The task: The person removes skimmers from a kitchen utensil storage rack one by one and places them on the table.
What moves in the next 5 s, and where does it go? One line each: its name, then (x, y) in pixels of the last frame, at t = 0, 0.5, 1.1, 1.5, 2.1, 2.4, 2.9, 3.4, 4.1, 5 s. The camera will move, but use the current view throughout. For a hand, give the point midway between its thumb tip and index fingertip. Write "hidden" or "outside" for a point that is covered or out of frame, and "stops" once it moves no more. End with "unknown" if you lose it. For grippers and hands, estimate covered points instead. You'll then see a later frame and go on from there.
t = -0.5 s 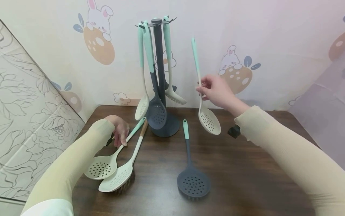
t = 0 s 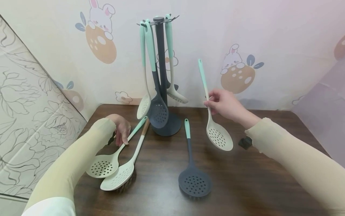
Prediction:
cream skimmer with mint handle: (210, 115) (216, 130) (222, 142) (223, 150) (217, 162) (217, 165) (216, 167) (214, 166) (212, 164) (211, 162)
right hand: (211, 103) (215, 115) (221, 128) (222, 136) (214, 149) (214, 153) (212, 156) (211, 154) (209, 149) (207, 147)

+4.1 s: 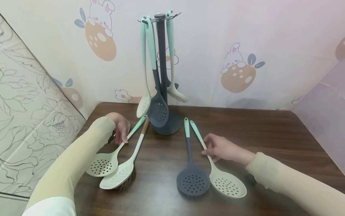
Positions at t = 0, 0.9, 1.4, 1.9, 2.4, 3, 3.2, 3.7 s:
left hand: (129, 143) (129, 143) (129, 143) (129, 143) (128, 143) (131, 139) (134, 126) (129, 97)

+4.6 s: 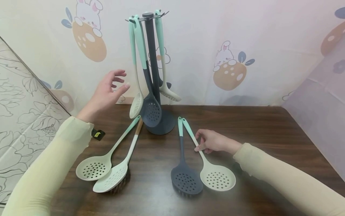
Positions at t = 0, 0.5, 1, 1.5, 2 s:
left hand: (131, 77) (138, 76) (141, 79) (145, 83) (144, 83)

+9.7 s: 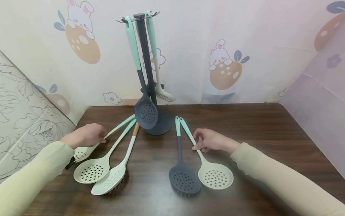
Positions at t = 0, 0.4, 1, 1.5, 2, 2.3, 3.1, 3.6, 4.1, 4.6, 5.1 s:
cream skimmer with mint handle: (104, 138) (103, 139) (101, 141) (102, 141) (102, 141) (102, 141) (100, 145) stops
right hand: (199, 144) (199, 144) (199, 144) (199, 144) (200, 144) (199, 144) (199, 145) (199, 145) (199, 145) (197, 141) (189, 121)

